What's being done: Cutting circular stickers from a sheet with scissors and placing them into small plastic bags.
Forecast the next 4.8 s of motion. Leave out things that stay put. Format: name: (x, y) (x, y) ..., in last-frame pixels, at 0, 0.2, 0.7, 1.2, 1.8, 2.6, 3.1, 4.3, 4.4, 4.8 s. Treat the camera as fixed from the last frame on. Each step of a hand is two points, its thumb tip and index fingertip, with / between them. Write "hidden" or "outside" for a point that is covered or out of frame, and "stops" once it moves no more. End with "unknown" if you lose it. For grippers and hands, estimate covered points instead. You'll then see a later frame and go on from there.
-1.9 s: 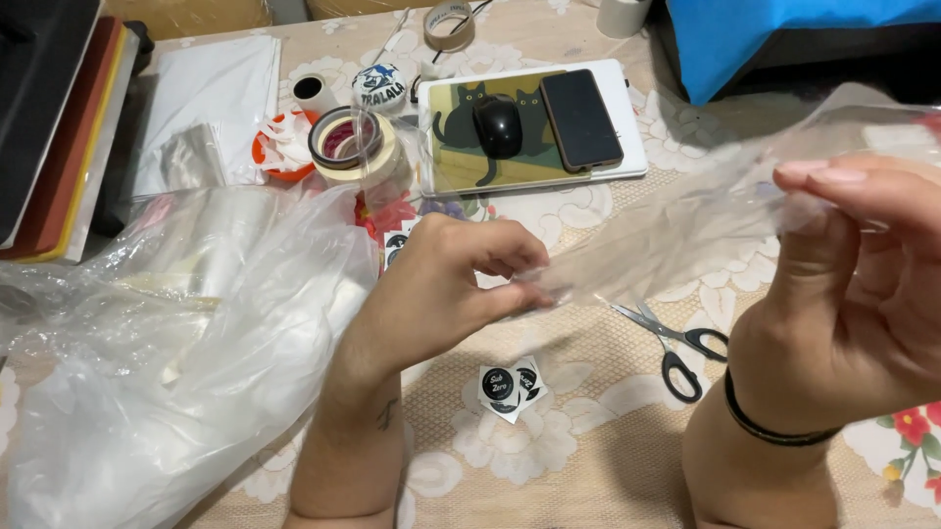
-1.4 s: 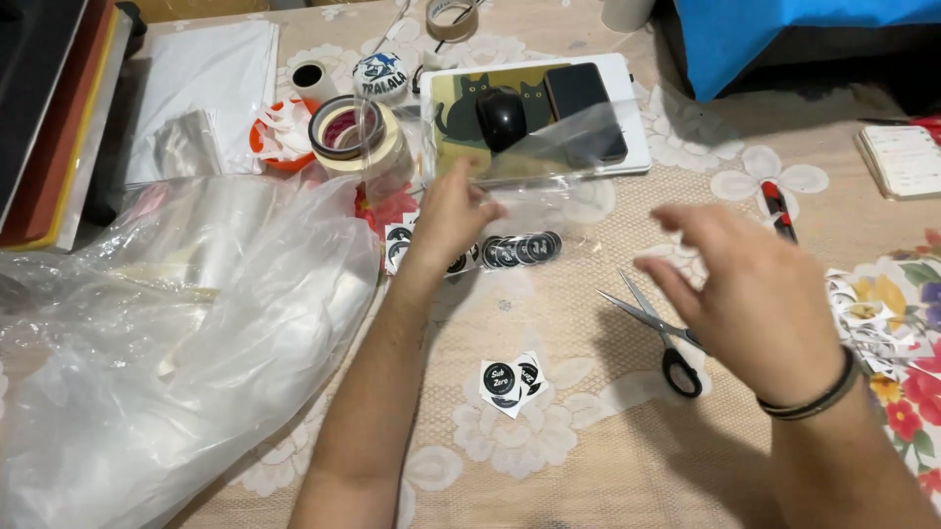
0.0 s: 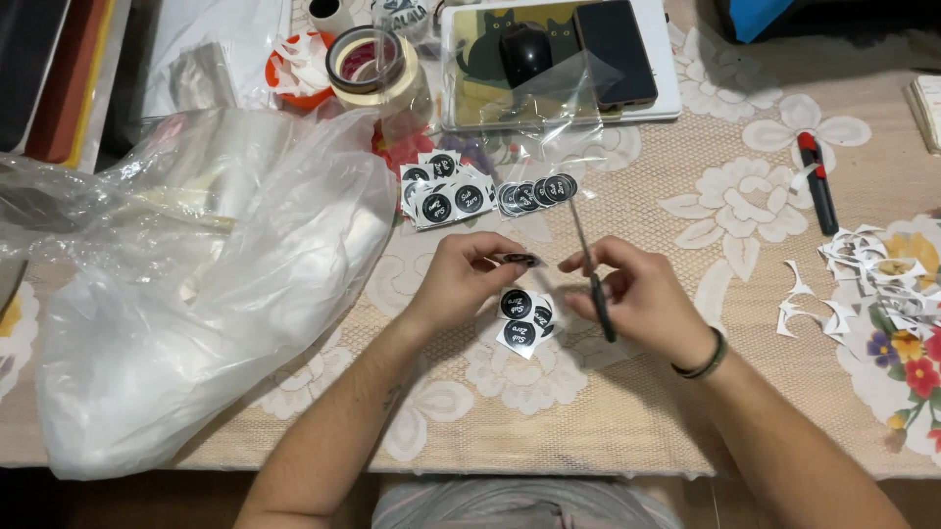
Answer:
black-handled scissors: (590, 264) (561, 261) (563, 264) (925, 277) (662, 159) (707, 148) (685, 187) (554, 223) stops
round black sticker: (520, 260) (515, 261) (510, 292) (512, 282) (591, 172) (534, 134) hidden hidden hidden hidden
left hand: (526, 272)/(531, 257) (522, 276)/(522, 268) (519, 303)/(518, 294) (517, 287)/(527, 279) (592, 189)/(578, 131) (606, 188)/(600, 181) (574, 177)/(569, 187) (548, 171)/(530, 203) (548, 170)/(531, 203) (546, 168)/(531, 190)
right hand: (567, 306)/(584, 279) (548, 304)/(568, 281) (554, 301)/(576, 281) (875, 235)/(899, 229) (581, 228)/(626, 199) (606, 205)/(675, 190) (576, 255)/(629, 236) (520, 267)/(550, 274) stops

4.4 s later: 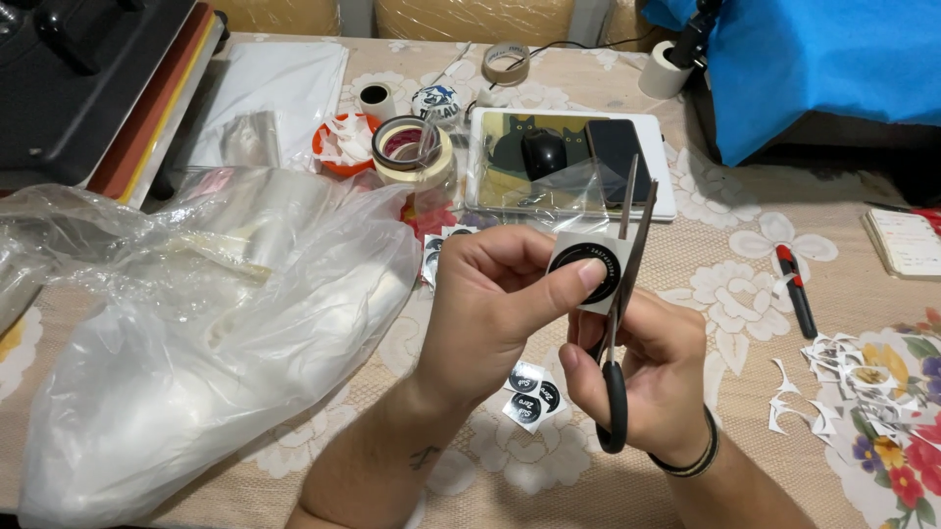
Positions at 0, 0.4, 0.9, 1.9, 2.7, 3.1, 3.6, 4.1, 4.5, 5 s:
black-handled scissors: (615, 312) (611, 311) (609, 319) (611, 330) (629, 309) (626, 310) (625, 315) (626, 318) (625, 321) (627, 329)
round black sticker: (585, 272) (583, 271) (575, 279) (566, 289) (598, 271) (592, 272) (586, 275) (587, 283) (582, 287) (576, 292)
left hand: (599, 269)/(582, 293) (596, 267)/(581, 282) (591, 279)/(574, 291) (580, 294)/(572, 289) (605, 267)/(604, 271) (601, 268)/(599, 271) (594, 273)/(589, 268) (599, 283)/(600, 278) (594, 290)/(588, 286) (593, 297)/(579, 295)
right hand: (562, 344)/(584, 351) (563, 344)/(586, 350) (560, 352)/(585, 358) (577, 367)/(596, 372) (576, 337)/(593, 335) (576, 341)/(600, 341) (583, 351)/(603, 354) (580, 354)/(613, 363) (588, 360)/(616, 367) (594, 371)/(617, 376)

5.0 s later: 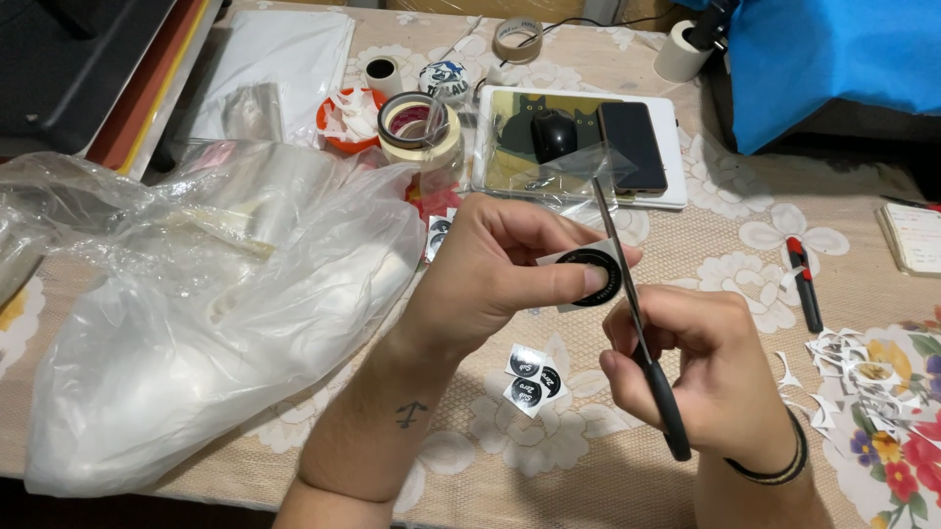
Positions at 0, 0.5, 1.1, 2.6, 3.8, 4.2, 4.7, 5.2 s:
black-handled scissors: (637, 316) (641, 298) (642, 302) (645, 316) (637, 289) (640, 295) (644, 299) (648, 304)
round black sticker: (588, 276) (609, 248) (606, 258) (592, 262) (602, 244) (601, 247) (597, 249) (601, 258)
left hand: (606, 282)/(591, 280) (618, 248)/(619, 244) (623, 255)/(616, 271) (611, 270)/(611, 249) (616, 247)/(614, 255) (617, 251)/(610, 255) (616, 255)/(617, 245) (621, 266)/(625, 252)
right hand: (601, 357)/(624, 362) (589, 326)/(620, 336) (588, 330)/(615, 334) (610, 355)/(632, 363) (588, 318)/(613, 322) (596, 328)/(615, 332) (603, 333)/(628, 345) (608, 341)/(631, 346)

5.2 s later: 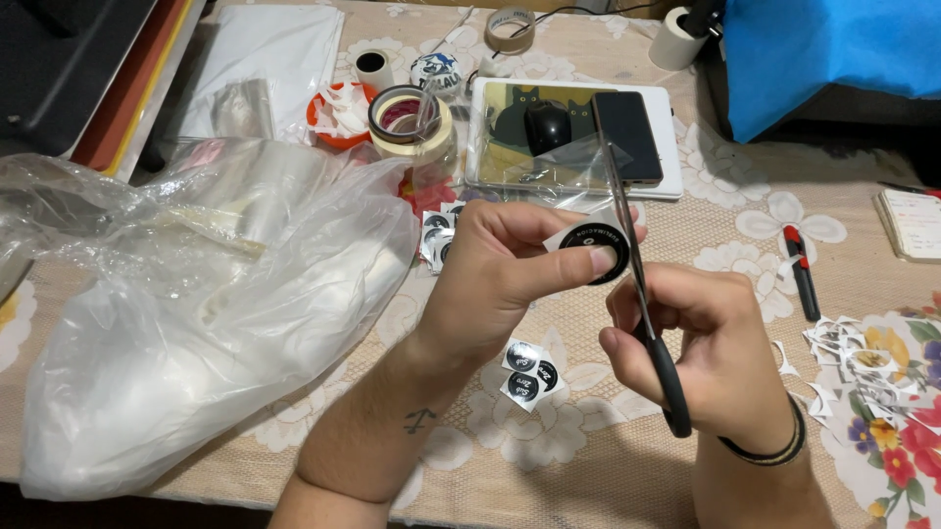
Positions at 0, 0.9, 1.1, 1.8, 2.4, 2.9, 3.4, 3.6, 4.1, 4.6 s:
black-handled scissors: (643, 297) (631, 281) (625, 282) (634, 271) (629, 275) (628, 274) (629, 275) (634, 278) (638, 283) (640, 287)
round black sticker: (594, 251) (595, 220) (591, 223) (592, 223) (596, 225) (597, 226) (598, 226) (598, 226) (602, 234) (599, 234)
left hand: (614, 260)/(618, 245) (602, 230)/(610, 209) (600, 232)/(605, 218) (596, 227)/(600, 238) (601, 227)/(599, 252) (602, 226)/(601, 257) (603, 228)/(596, 258) (605, 230)/(607, 240) (613, 238)/(613, 248) (609, 240)/(605, 245)
right hand: (603, 335)/(626, 340) (585, 312)/(606, 317) (580, 314)/(603, 320) (582, 302)/(609, 305) (574, 303)/(600, 307) (572, 298)/(602, 307) (577, 301)/(607, 314) (584, 306)/(614, 318) (585, 312)/(615, 319) (591, 316)/(621, 323)

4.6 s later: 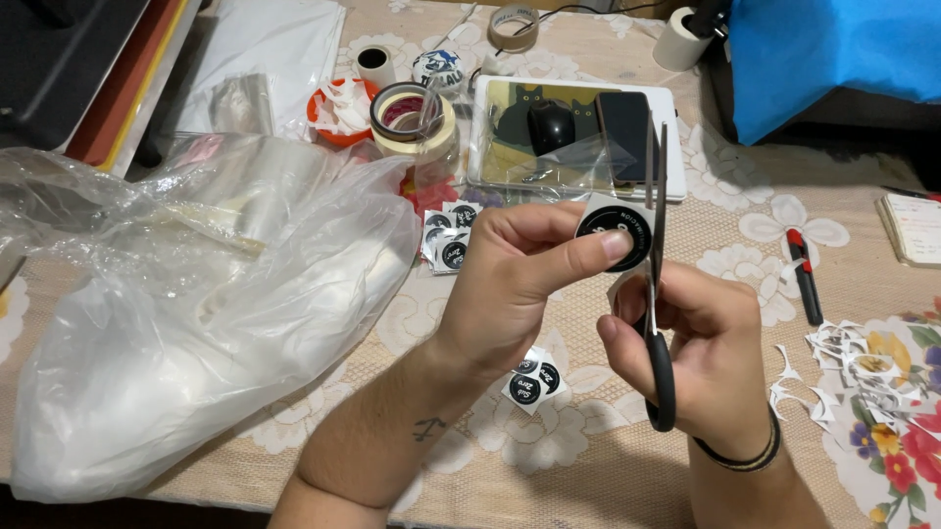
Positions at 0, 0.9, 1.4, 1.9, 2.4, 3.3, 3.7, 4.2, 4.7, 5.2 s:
black-handled scissors: (651, 291) (654, 299) (621, 285) (636, 283) (640, 287) (643, 298) (639, 303) (628, 291) (644, 293) (647, 304)
round black sticker: (613, 238) (604, 241) (595, 226) (608, 240) (606, 237) (595, 242) (584, 246) (593, 229) (606, 249) (599, 254)
left hand: (623, 244)/(619, 249) (616, 253)/(615, 234) (607, 227)/(606, 246) (621, 237)/(620, 260) (619, 238)/(621, 247) (614, 245)/(610, 243) (605, 251)/(608, 239) (607, 231)/(611, 224) (619, 250)/(620, 241) (613, 260)/(611, 248)
right hand: (600, 320)/(631, 328) (606, 332)/(630, 345) (575, 310)/(596, 326) (579, 309)/(602, 310) (588, 313)/(619, 323) (596, 330)/(624, 344) (597, 343)/(622, 357) (581, 320)/(604, 329) (591, 322)/(617, 326) (601, 336)/(629, 347)

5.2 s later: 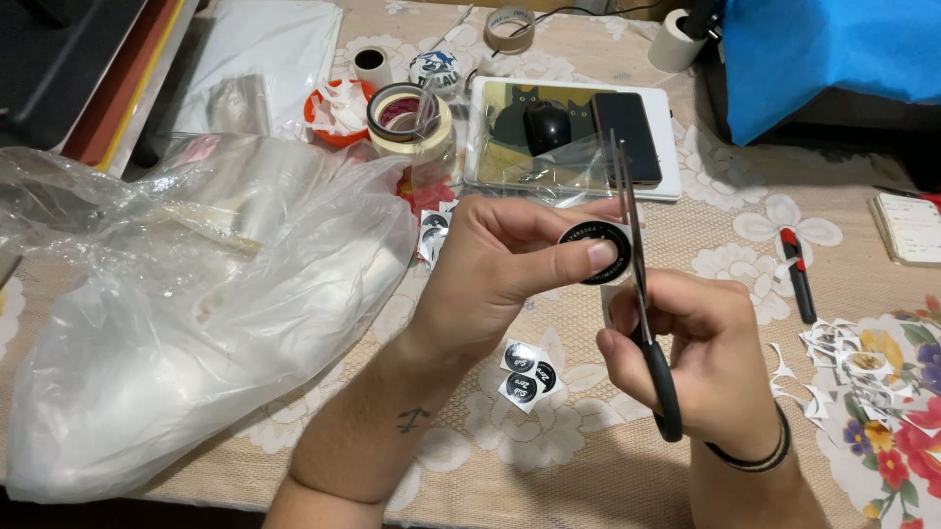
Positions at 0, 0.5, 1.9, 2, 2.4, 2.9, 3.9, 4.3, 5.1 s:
black-handled scissors: (643, 301) (644, 309) (647, 292) (647, 295) (650, 299) (651, 299) (682, 277) (712, 238) (635, 293)
round black sticker: (594, 251) (589, 258) (602, 246) (601, 246) (599, 248) (595, 247) (618, 253) (587, 216) (601, 240)
left hand: (608, 257)/(606, 246) (607, 262)/(606, 244) (614, 256)/(613, 246) (615, 257)/(610, 247) (614, 260)/(615, 246) (613, 257)/(608, 250) (631, 264)/(630, 257) (597, 229)/(602, 207) (585, 243)/(591, 227)
right hand: (596, 334)/(624, 344) (605, 345)/(632, 355) (601, 327)/(632, 340) (603, 329)/(634, 341) (611, 335)/(632, 345) (613, 339)/(638, 349) (637, 312)/(658, 327) (657, 298)/(707, 236) (588, 257)/(600, 231)

